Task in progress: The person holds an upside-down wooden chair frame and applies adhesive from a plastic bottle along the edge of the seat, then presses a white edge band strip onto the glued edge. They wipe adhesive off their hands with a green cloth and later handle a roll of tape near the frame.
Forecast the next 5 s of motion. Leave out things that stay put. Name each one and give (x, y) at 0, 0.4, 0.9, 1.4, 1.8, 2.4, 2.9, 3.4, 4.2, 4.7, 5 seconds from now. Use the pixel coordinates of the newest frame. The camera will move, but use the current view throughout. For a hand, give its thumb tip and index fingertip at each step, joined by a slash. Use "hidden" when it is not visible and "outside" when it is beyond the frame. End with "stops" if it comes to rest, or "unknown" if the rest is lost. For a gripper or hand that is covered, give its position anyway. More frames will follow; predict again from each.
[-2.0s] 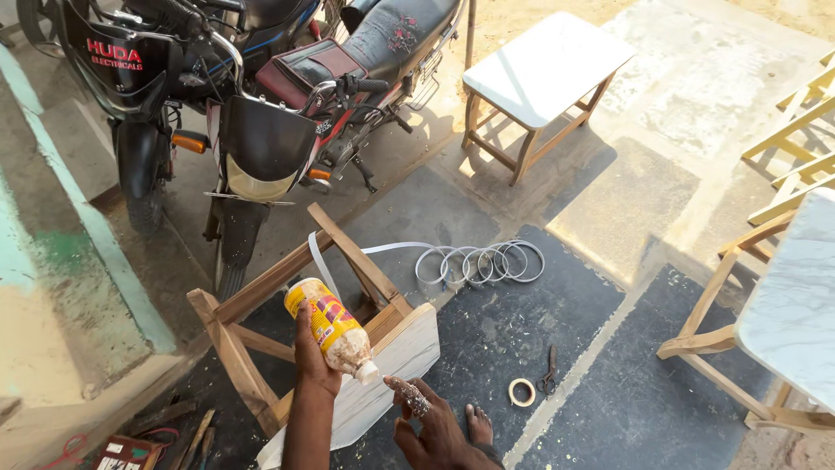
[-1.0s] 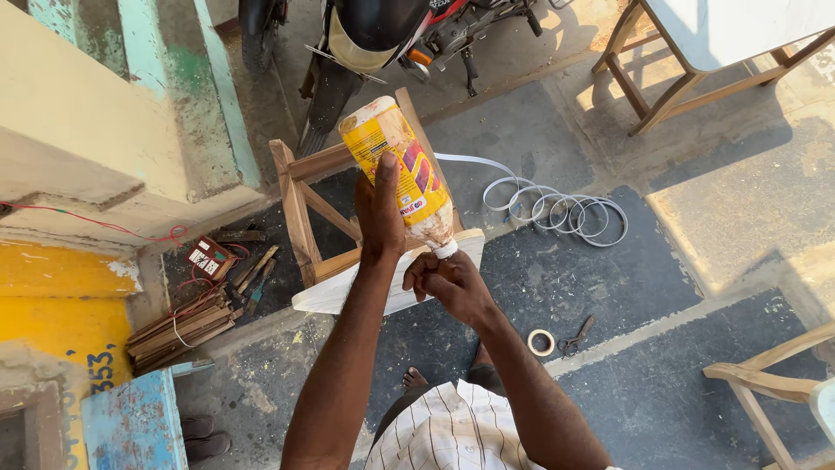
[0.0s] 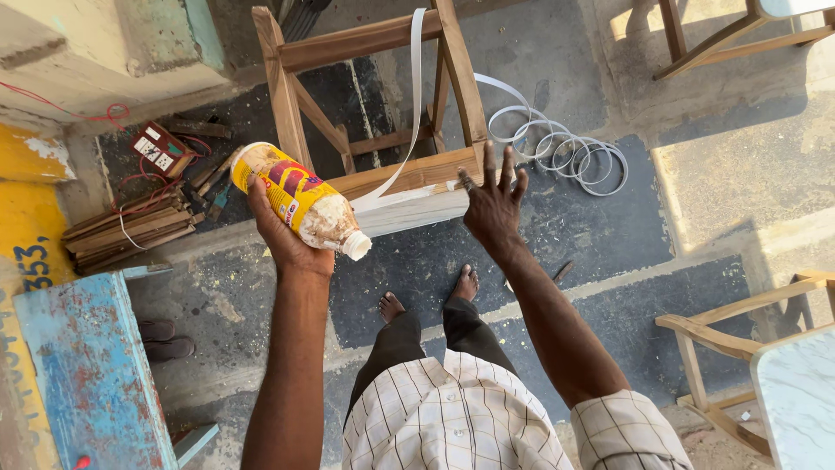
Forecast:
plastic glue bottle with yellow label: (298, 198) (290, 219) (277, 201) (282, 203) (288, 205) (287, 203) (282, 203) (282, 203) (287, 205) (290, 205) (314, 200)
left hand: (247, 183)/(277, 166) (239, 201)/(268, 184) (231, 176)/(263, 166) (237, 174)/(270, 167) (247, 181)/(275, 172) (244, 176)/(275, 167) (238, 174)/(269, 164) (236, 174)/(269, 166) (242, 175)/(276, 167) (246, 175)/(279, 169) (276, 171)/(305, 167)
right hand: (486, 204)/(469, 172) (437, 249)/(431, 209) (437, 237)/(435, 237) (429, 243)/(422, 241) (479, 233)/(482, 214) (495, 217)/(497, 217) (486, 221)/(488, 228) (411, 239)/(418, 249) (401, 257)/(407, 259) (476, 240)/(481, 202) (508, 200)/(493, 181)

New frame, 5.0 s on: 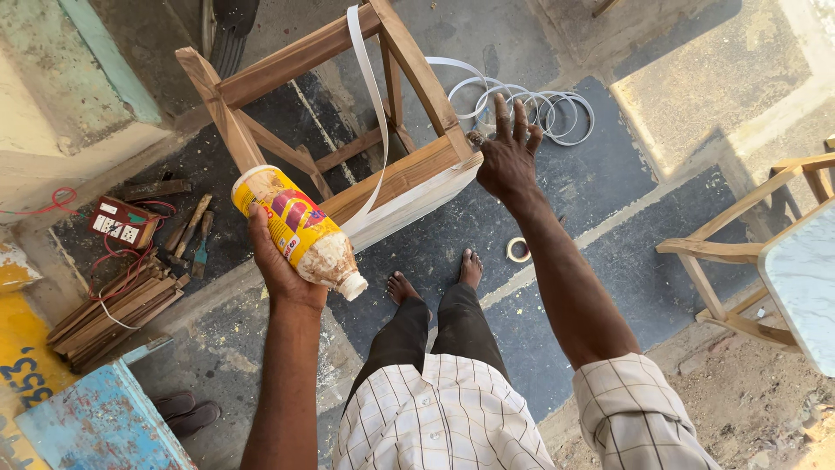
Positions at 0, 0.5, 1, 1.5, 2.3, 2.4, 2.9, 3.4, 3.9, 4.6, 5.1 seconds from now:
plastic glue bottle with yellow label: (298, 230) (333, 134) (385, 85) (353, 135) (325, 198) (327, 197) (324, 197) (316, 205) (312, 204) (308, 207) (321, 194)
left hand: (251, 213)/(278, 199) (287, 118)/(313, 108) (370, 79)/(373, 72) (305, 130)/(317, 114) (279, 196)/(288, 178) (282, 195)/(291, 177) (280, 197)/(285, 178) (271, 205)/(280, 183) (268, 204)/(277, 183) (261, 207)/(271, 185) (279, 192)/(283, 176)
right hand: (488, 172)/(468, 157) (459, 253)/(434, 212) (434, 213)/(422, 204) (494, 193)/(472, 155) (477, 205)/(464, 174) (477, 204)/(469, 177) (462, 209)/(459, 191) (444, 210)/(446, 203) (439, 223)/(445, 219) (403, 236)/(400, 216) (428, 235)/(437, 234)

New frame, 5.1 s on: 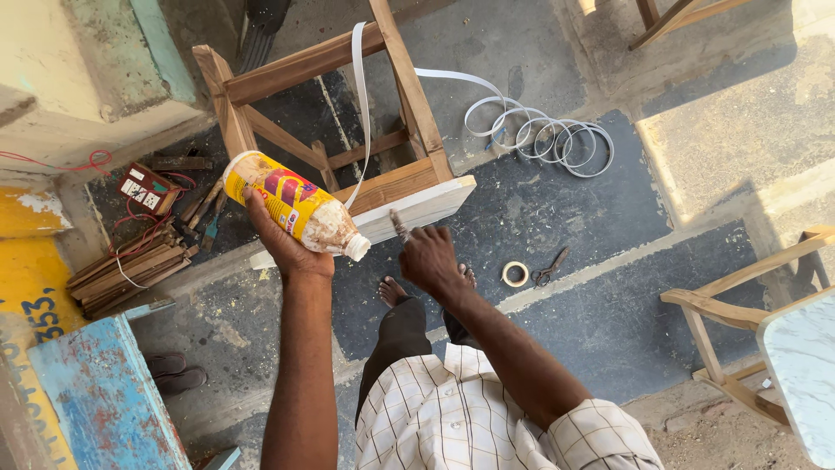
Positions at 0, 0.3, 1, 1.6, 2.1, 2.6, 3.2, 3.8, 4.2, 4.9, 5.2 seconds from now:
plastic glue bottle with yellow label: (295, 205) (323, 148) (353, 141) (339, 195) (334, 208) (331, 209) (335, 205) (331, 208) (326, 208) (313, 172) (311, 169)
left hand: (248, 200)/(266, 181) (277, 134)/(303, 122) (317, 140)/(326, 116) (297, 191)/(306, 170) (293, 203)/(299, 184) (291, 206)/(299, 186) (292, 201)/(300, 180) (287, 205)/(297, 185) (279, 205)/(289, 185) (265, 156)/(283, 139) (261, 153)/(282, 140)
right hand: (408, 254)/(417, 254) (423, 259)/(403, 227) (425, 253)/(408, 222) (473, 218)/(443, 189) (445, 247)/(437, 203) (449, 226)/(452, 213) (441, 247)/(441, 233) (436, 244)/(430, 213) (438, 227)/(444, 219) (417, 251)/(422, 228) (476, 209)/(465, 177)

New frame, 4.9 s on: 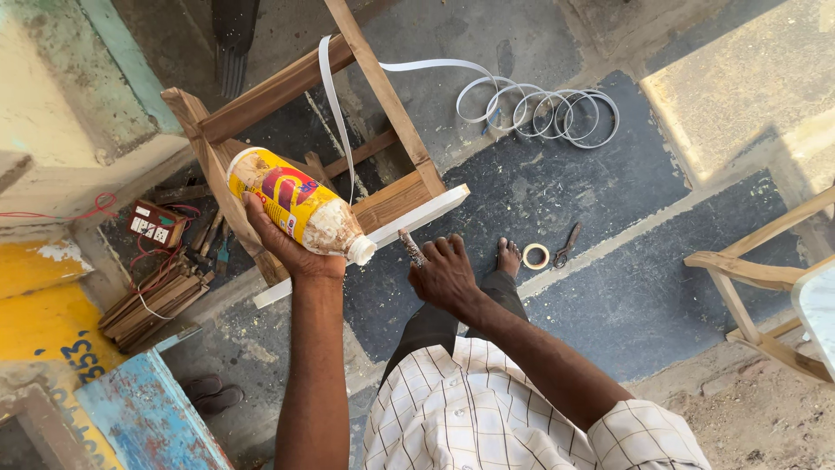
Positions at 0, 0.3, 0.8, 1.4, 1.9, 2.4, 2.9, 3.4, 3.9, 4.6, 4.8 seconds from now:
plastic glue bottle with yellow label: (298, 204) (295, 201) (286, 210) (286, 215) (319, 187) (371, 126) (368, 132) (345, 178) (324, 200) stops
left hand: (244, 200)/(262, 173) (240, 196)/(262, 174) (232, 206)/(256, 180) (233, 214)/(253, 187) (268, 176)/(287, 153) (339, 126)/(339, 102) (332, 131)/(330, 111) (300, 175)/(309, 153) (279, 194)/(282, 170) (285, 195)/(284, 175) (287, 196)/(287, 178)
right hand: (420, 259)/(423, 234) (475, 208)/(459, 176) (456, 214)/(461, 191) (457, 212)/(467, 185) (479, 227)/(474, 201) (423, 235)/(404, 229) (468, 243)/(457, 218) (465, 232)/(446, 199) (458, 244)/(440, 207) (451, 223)/(441, 192) (450, 243)/(444, 201)

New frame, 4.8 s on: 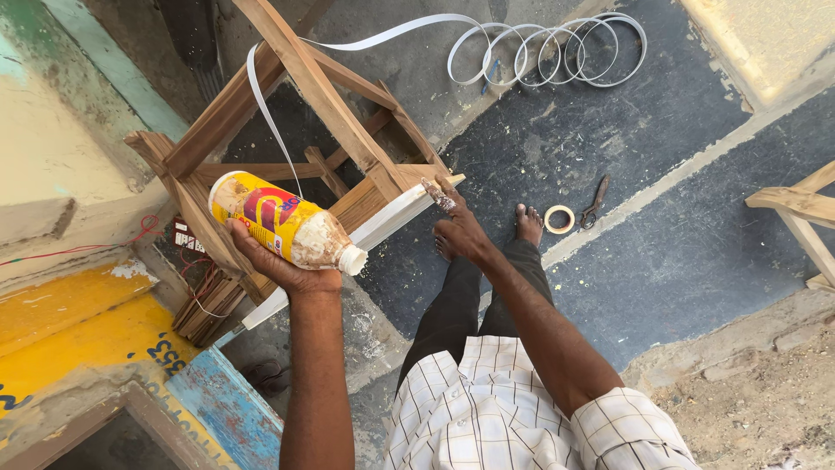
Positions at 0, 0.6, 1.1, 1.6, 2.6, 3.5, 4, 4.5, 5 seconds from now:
plastic glue bottle with yellow label: (283, 222) (291, 217) (289, 220) (291, 218) (335, 162) (294, 199) (286, 214) (296, 216) (300, 215)
left hand: (228, 230)/(242, 201) (237, 222)/(249, 191) (236, 223)/(250, 192) (236, 222)/(249, 190) (287, 159)/(306, 135) (245, 196)/(253, 167) (239, 224)/(227, 191) (248, 208)/(255, 187) (256, 208)/(261, 189)
right hand: (439, 230)/(427, 185) (429, 232)/(422, 190) (421, 222)/(430, 186) (434, 197)/(430, 173) (424, 245)/(414, 232) (443, 227)/(441, 179) (443, 215)/(409, 185) (432, 245)/(417, 203) (431, 245)/(412, 203)

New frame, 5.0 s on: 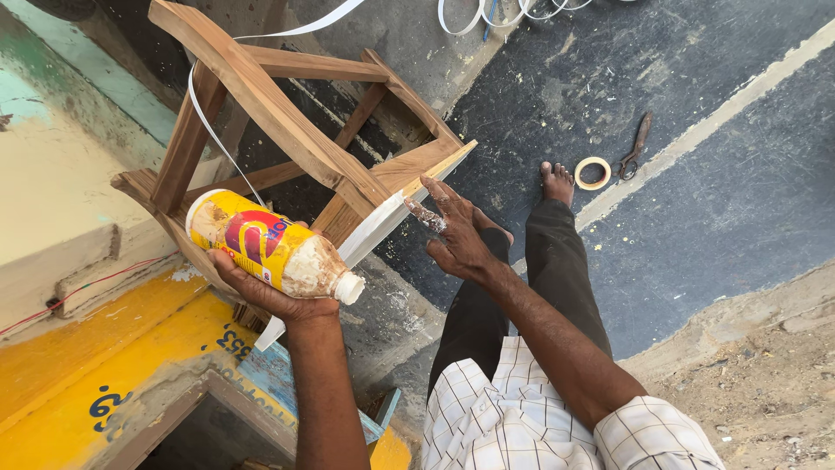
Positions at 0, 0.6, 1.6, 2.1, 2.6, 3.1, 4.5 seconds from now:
plastic glue bottle with yellow label: (271, 245) (271, 248) (262, 261) (255, 269) (244, 275) (235, 275) (261, 246)
left hand: (212, 257)/(227, 222) (208, 258)/(227, 221) (200, 274)/(224, 238) (193, 284)/(219, 241) (183, 292)/(207, 250) (169, 292)/(204, 244) (203, 270)/(229, 225)
right hand: (433, 241)/(402, 200) (427, 242)/(399, 203) (416, 220)/(409, 189) (388, 240)/(391, 200) (402, 237)/(407, 191) (422, 259)/(420, 214) (369, 344)/(345, 293)

